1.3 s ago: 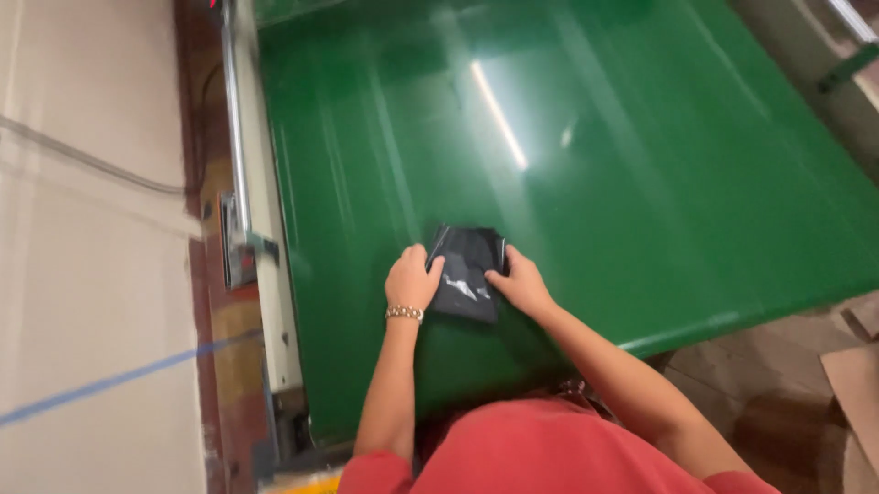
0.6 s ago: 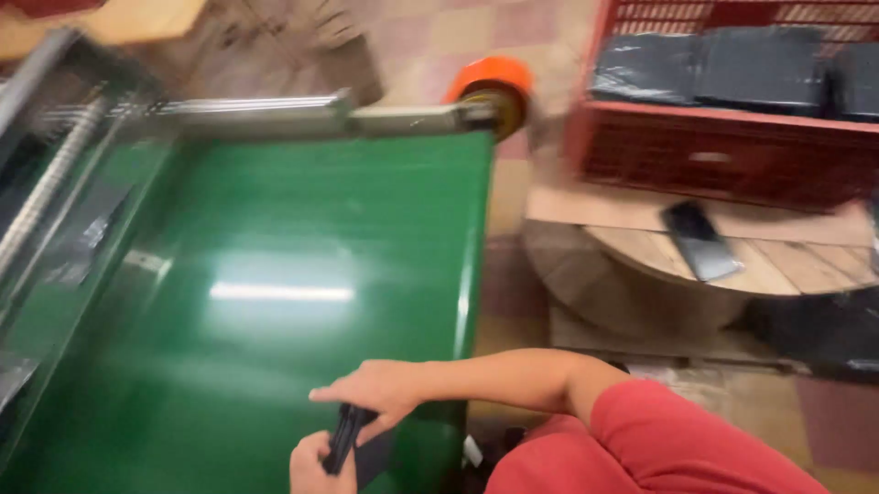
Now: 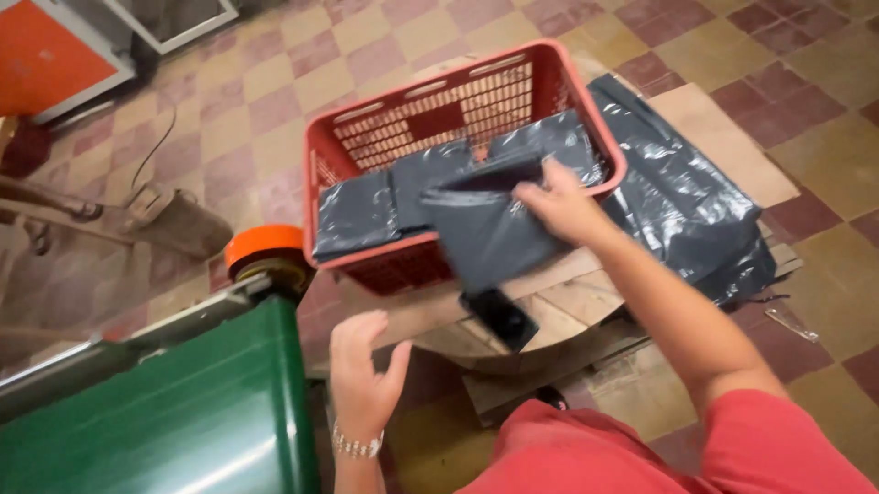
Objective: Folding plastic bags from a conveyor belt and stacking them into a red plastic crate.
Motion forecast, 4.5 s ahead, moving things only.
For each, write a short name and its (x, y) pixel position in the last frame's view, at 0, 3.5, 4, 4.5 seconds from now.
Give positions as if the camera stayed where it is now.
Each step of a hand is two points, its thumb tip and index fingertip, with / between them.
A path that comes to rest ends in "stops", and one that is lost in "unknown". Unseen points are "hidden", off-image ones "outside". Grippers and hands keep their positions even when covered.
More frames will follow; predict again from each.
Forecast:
right hand: (521, 188)/(521, 170) outside (243, 469)/(233, 462) (273, 398)/(277, 366)

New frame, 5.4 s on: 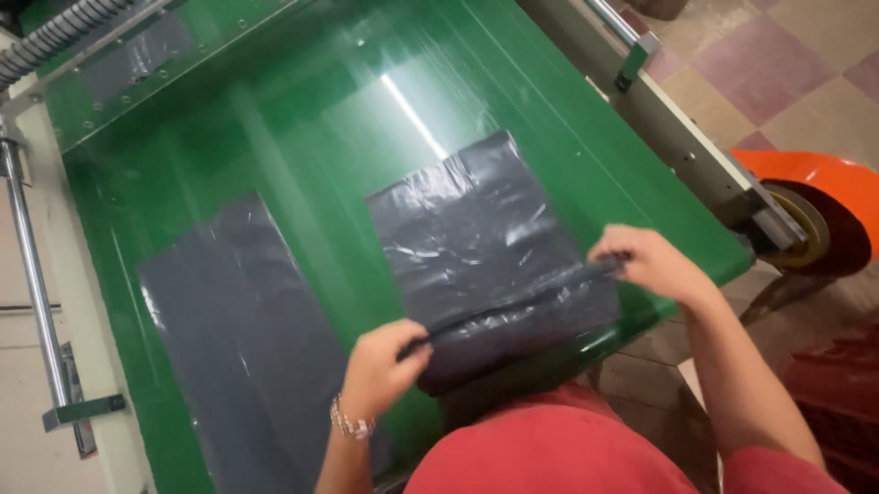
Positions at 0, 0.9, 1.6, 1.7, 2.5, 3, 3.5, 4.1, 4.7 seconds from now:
black plastic bag: (488, 268) (469, 228) (471, 267) (471, 269) (469, 275) (502, 298) (520, 270) stops
black plastic bag: (247, 350) (247, 350) (247, 350) (247, 350) (247, 350) (247, 350) (247, 350) (247, 350) (249, 368)
left hand: (428, 345)/(427, 335) (413, 216)/(404, 208) (370, 282)/(386, 274) (378, 287)/(380, 276) (451, 332)/(424, 293) (484, 308)/(487, 310) (483, 269)/(470, 272) (412, 467)/(363, 436) (352, 460)/(344, 454)
right hand: (597, 274)/(586, 262) (491, 168)/(497, 145) (557, 270)/(544, 270) (557, 271)/(545, 270) (505, 254)/(523, 207) (516, 354)/(491, 341) (544, 289)/(541, 290) (414, 414)/(400, 394) (371, 437)/(320, 428)

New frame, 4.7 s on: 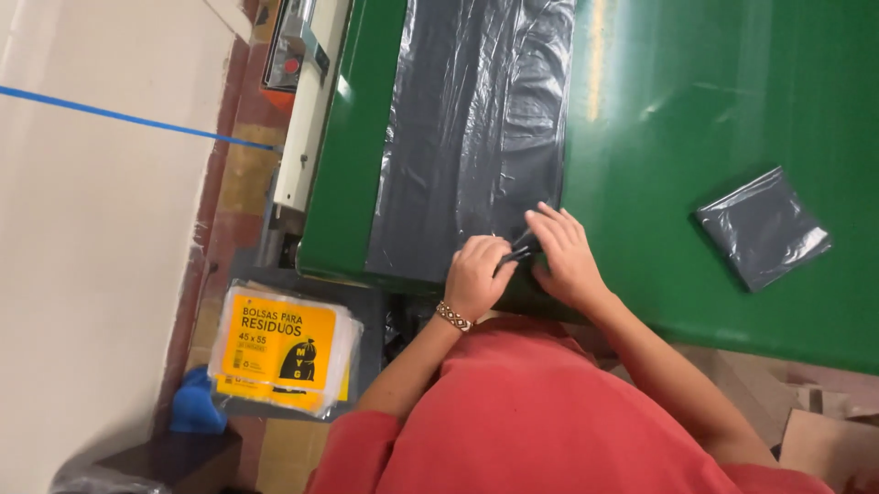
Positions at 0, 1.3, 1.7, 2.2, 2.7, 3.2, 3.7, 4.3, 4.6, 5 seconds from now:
black plastic bag: (474, 123) (491, 118) (493, 127) (486, 138) (475, 151) (486, 147) (510, 172) (529, 178) (657, 198) (759, 217)
left hand: (518, 264)/(510, 255) (425, 12)/(417, 14) (433, 26)/(419, 5) (406, 36)/(451, 70) (399, 116)/(390, 102) (427, 185)/(422, 186) (473, 117)/(482, 163) (531, 151)/(520, 144) (670, 173)/(659, 158) (773, 180)/(752, 174)
right hand: (539, 260)/(527, 217) (569, 46)/(576, 49) (550, 49)/(573, 25) (553, 85)/(558, 77) (546, 177)/(544, 176) (489, 205)/(479, 166) (529, 206)/(524, 201) (546, 198)/(548, 192) (703, 223)/(749, 205) (805, 239)/outside

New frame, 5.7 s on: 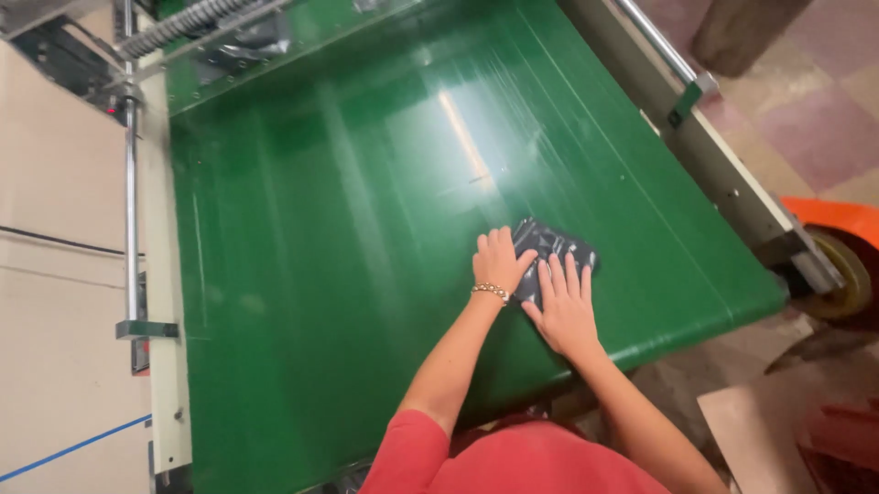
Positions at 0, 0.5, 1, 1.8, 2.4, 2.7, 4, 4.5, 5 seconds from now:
black plastic bag: (552, 261) (538, 293) (456, 379) (466, 412) outside outside hidden hidden hidden
black plastic bag: (552, 261) (533, 298) (444, 387) (452, 421) outside outside hidden hidden hidden
left hand: (537, 254)/(511, 234) (522, 295)/(513, 285) (178, 360)/(152, 369) (400, 412)/(396, 413) outside outside outside outside (338, 451)/(338, 440)
right hand: (522, 304)/(543, 263) (533, 308)/(520, 256) (457, 385)/(466, 385) (487, 425)/(491, 414) outside outside outside outside (395, 444)/(389, 420)

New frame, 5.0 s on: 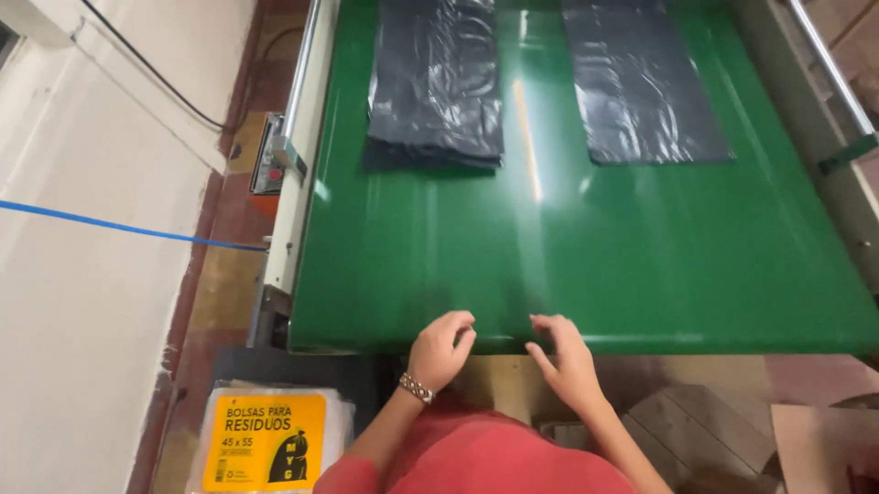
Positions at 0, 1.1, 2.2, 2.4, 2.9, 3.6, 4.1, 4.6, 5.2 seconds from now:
black plastic bag: (437, 75) (433, 198) (427, 204) (427, 209) (434, 200) (428, 208) (429, 214) stops
left hand: (472, 332)/(473, 323) (368, 278)/(364, 280) (373, 296)/(365, 280) (374, 325)/(354, 302) (436, 253)/(421, 219) (426, 286)/(385, 257) (429, 322)/(383, 289) (474, 337)/(451, 281) (418, 323)/(419, 290)
right hand: (530, 345)/(532, 321) (441, 257)/(443, 271) (421, 227)/(424, 234) (404, 282)/(407, 276) (490, 292)/(507, 267) (483, 282)/(511, 262) (490, 276)/(509, 252) (480, 274)/(511, 270) (494, 282)/(508, 239)

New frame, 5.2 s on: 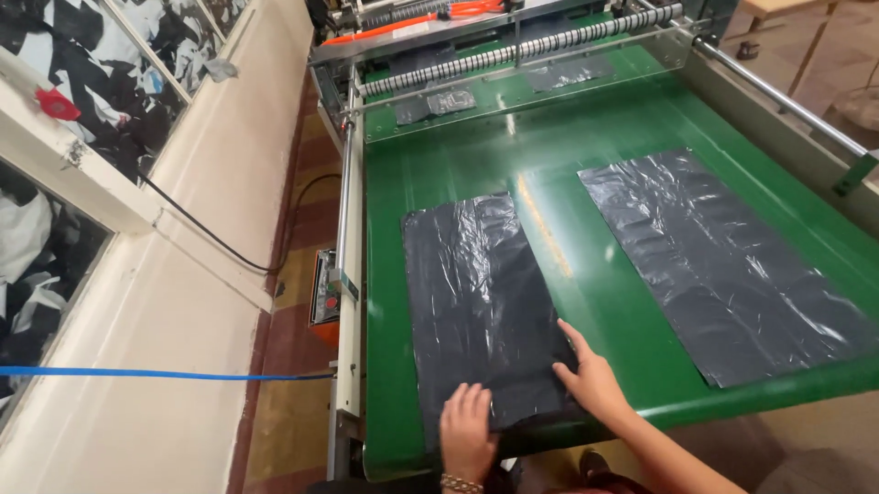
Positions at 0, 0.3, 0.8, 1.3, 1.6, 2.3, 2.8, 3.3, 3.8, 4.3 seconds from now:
black plastic bag: (483, 318) (500, 328) (499, 301) (498, 303) (498, 305) (487, 316) (490, 320) (492, 324) (515, 345) (531, 341)
left hand: (491, 428)/(485, 392) (443, 441)/(447, 422) (441, 305)/(436, 301) (431, 269)/(426, 270) (436, 272)/(430, 268) (400, 302)/(434, 303) (472, 317)/(456, 293) (464, 370)/(444, 334) (492, 366)/(495, 364) (500, 318)/(486, 325)
right hand: (558, 369)/(560, 323) (589, 382)/(580, 378) (581, 309)/(584, 301) (538, 253)/(546, 237) (526, 259)/(532, 241) (548, 321)/(538, 318) (504, 328)/(503, 302) (518, 312)/(531, 271) (514, 392)/(510, 389) (551, 349)/(545, 347)

